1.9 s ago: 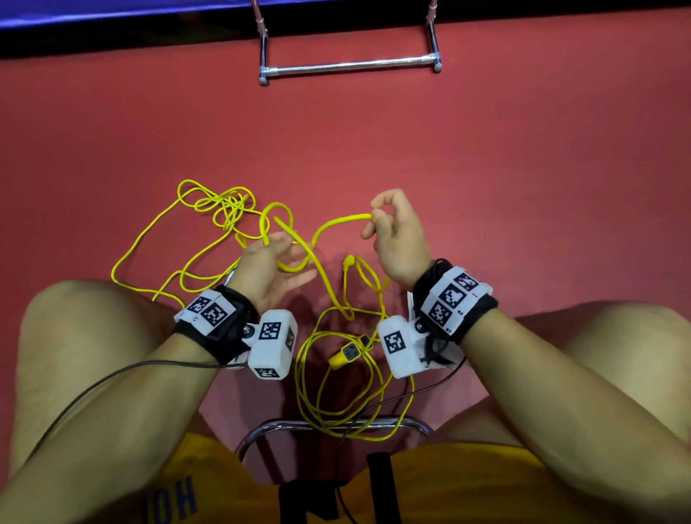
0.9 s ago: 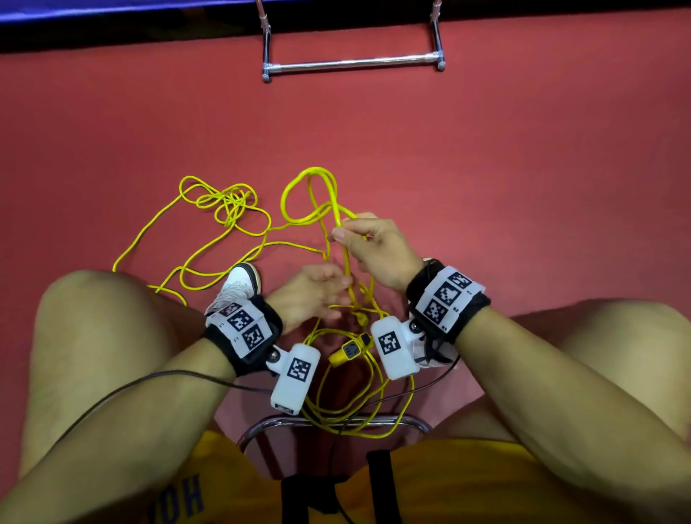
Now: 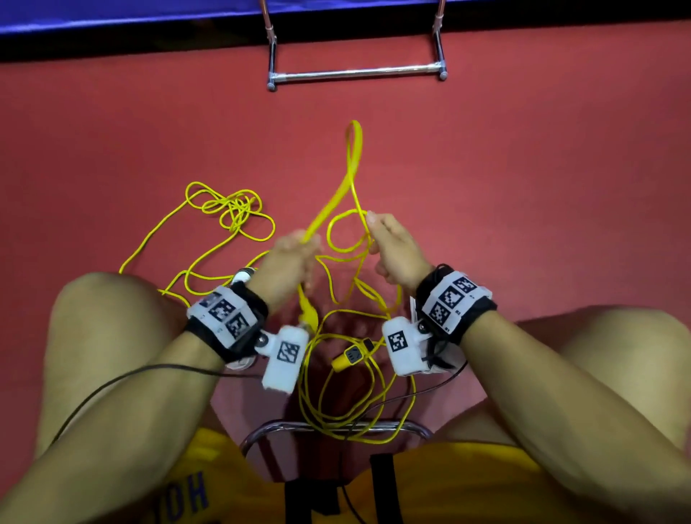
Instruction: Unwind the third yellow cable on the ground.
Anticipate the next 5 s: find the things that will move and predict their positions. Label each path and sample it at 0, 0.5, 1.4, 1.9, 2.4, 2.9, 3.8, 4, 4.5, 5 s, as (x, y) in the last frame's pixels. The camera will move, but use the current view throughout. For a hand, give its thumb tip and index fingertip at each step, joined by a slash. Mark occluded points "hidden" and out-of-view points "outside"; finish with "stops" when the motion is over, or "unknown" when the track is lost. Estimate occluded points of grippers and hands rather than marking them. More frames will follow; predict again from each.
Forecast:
long yellow extension cable: (335, 259) (331, 244) (332, 242) (328, 234) (339, 272) (310, 282) (313, 278) (314, 278) (321, 255) (323, 271)
left hand: (316, 240)/(319, 251) (242, 158)/(247, 163) (356, 279)/(339, 271) (323, 248)/(318, 241) (345, 311)/(338, 323) (286, 214)/(289, 236) (315, 231)/(315, 247) (295, 224)/(300, 244) (285, 201)/(272, 247) (350, 316)/(349, 345)
right hand: (365, 215)/(363, 229) (368, 264)/(357, 255) (330, 259)/(328, 267) (372, 182)/(369, 193) (375, 172)/(380, 148) (350, 222)/(336, 230) (414, 175)/(392, 187) (375, 187)/(360, 210) (342, 239)/(341, 247) (377, 153)/(368, 137)

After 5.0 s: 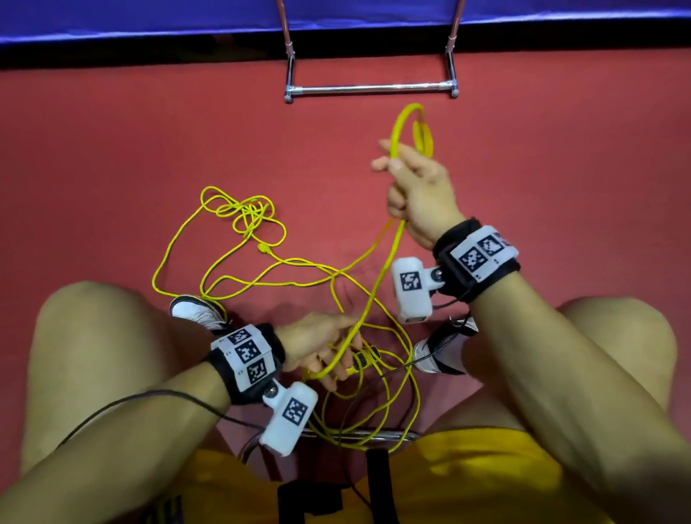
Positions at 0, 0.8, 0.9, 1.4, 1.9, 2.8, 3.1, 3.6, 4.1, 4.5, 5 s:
long yellow extension cable: (337, 274) (311, 284) (320, 282) (313, 282) (338, 265) (344, 287) (355, 295) (350, 314) (326, 291) (347, 313) (352, 289)
left hand: (360, 320)/(359, 348) (314, 240)/(317, 237) (329, 254)/(332, 249) (318, 266)/(316, 261) (289, 265)/(299, 260) (330, 316)/(340, 259) (346, 344)/(346, 359) (308, 344)/(311, 347) (283, 235)/(299, 232) (359, 300)/(367, 287) (292, 261)/(308, 260)
right hand: (394, 164)/(386, 149) (333, 313)/(335, 320) (350, 262)/(350, 260) (342, 251)/(338, 249) (410, 198)/(411, 167) (363, 242)/(326, 221) (369, 218)/(379, 178) (394, 229)/(386, 225) (326, 306)/(313, 304) (374, 224)/(361, 253) (333, 279)/(312, 265)

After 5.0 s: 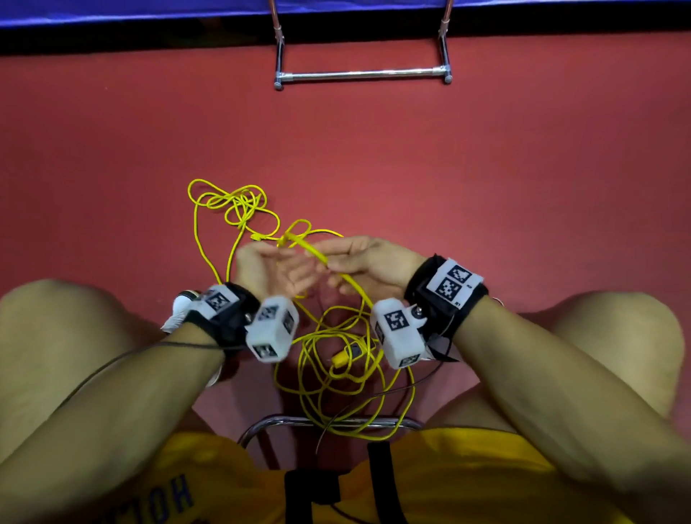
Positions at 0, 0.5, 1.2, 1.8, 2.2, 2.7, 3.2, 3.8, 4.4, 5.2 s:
long yellow extension cable: (345, 278) (341, 304) (333, 295) (371, 307) (323, 300) (361, 306) (324, 320) (352, 307) (335, 291) (320, 309)
left hand: (284, 250)/(300, 250) (363, 283)/(376, 279) (298, 215)/(307, 215) (344, 252)/(363, 263) (330, 212)/(339, 222) (356, 315)/(374, 308) (298, 226)/(308, 227) (323, 244)/(342, 262) (354, 270)/(365, 273) (315, 225)/(326, 229)
right hand: (326, 268)/(305, 254) (352, 223)/(343, 245) (343, 297)/(330, 295) (360, 204)/(343, 231) (338, 315)/(330, 332) (353, 243)/(346, 245) (341, 297)/(329, 298) (358, 204)/(347, 186) (380, 242)/(370, 241) (345, 273)/(337, 277)

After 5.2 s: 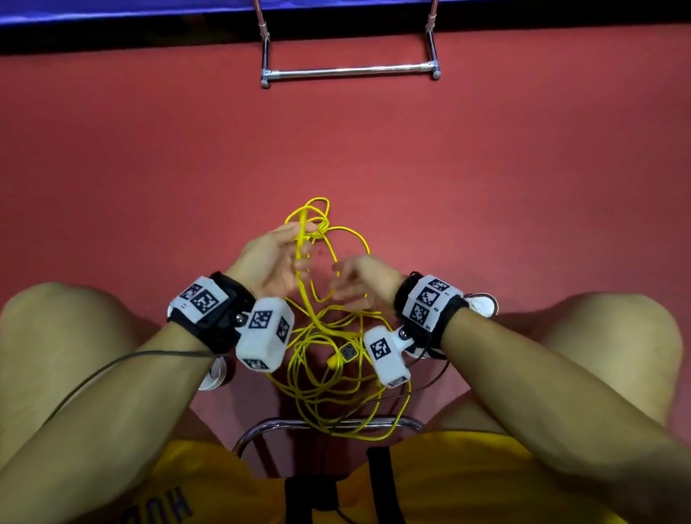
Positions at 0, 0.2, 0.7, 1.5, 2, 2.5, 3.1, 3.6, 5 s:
long yellow extension cable: (313, 313) (343, 310) (311, 300) (357, 304) (332, 307) (341, 307) (330, 309) (350, 306) (346, 307)
left hand: (305, 227)/(317, 231) (354, 291)/(360, 294) (266, 210)/(313, 238) (364, 292)/(374, 290) (283, 221)/(282, 219) (299, 225)/(331, 241) (314, 232)/(322, 221) (343, 247)/(348, 261) (296, 244)/(318, 248)
right hand: (338, 276)/(329, 279) (358, 227)/(344, 245) (321, 299)/(303, 301) (379, 212)/(376, 186) (347, 252)/(335, 243) (321, 262)/(316, 248) (320, 255)/(359, 205) (339, 223)/(358, 242) (365, 218)/(361, 204)

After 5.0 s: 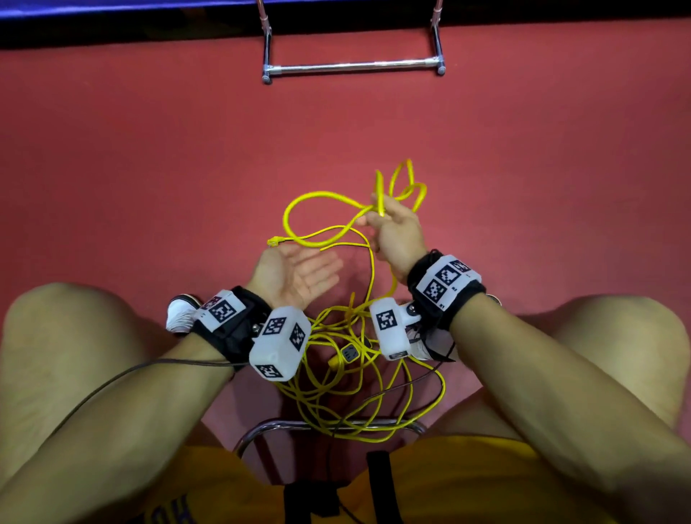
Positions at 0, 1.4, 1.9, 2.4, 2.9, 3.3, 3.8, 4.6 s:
long yellow extension cable: (348, 311) (344, 311) (352, 311) (350, 311) (339, 320) (335, 304) (351, 310) (342, 309)
left hand: (297, 246)/(319, 250) (275, 215)/(310, 228) (298, 267)/(327, 244) (299, 280)/(275, 220) (322, 230)/(334, 222) (351, 285)/(344, 265) (315, 222)/(303, 201) (308, 269)/(311, 216)
right hand: (368, 220)/(364, 205) (329, 248)/(326, 250) (357, 217)/(349, 228) (345, 239)/(343, 224) (337, 253)/(328, 275) (366, 226)/(367, 231) (349, 239)/(328, 237) (350, 239)/(348, 254)

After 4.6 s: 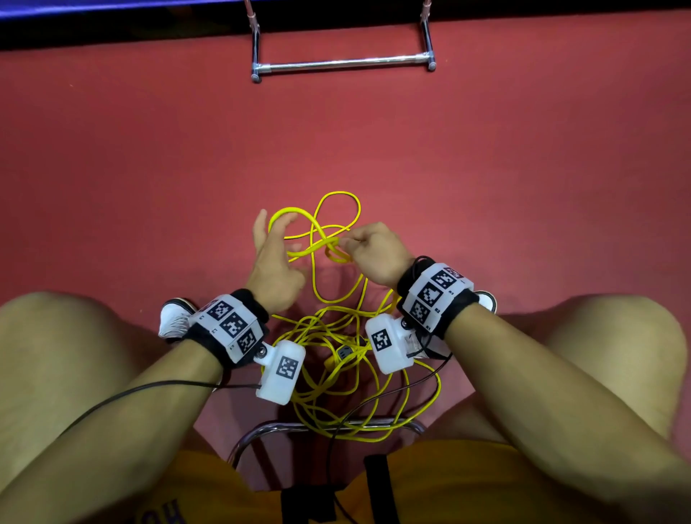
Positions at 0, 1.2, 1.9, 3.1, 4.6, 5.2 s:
long yellow extension cable: (335, 310) (338, 312) (337, 311) (341, 313) (340, 312) (313, 306)
left hand: (299, 271)/(302, 217) (278, 209)/(295, 228) (294, 212)/(317, 235) (236, 197)/(228, 190) (297, 242)/(315, 247) (273, 221)/(298, 243)
right hand: (341, 240)/(340, 255) (353, 233)/(353, 238) (325, 241)/(327, 243) (363, 218)/(378, 238) (417, 215)/(414, 207) (319, 318)/(287, 295)

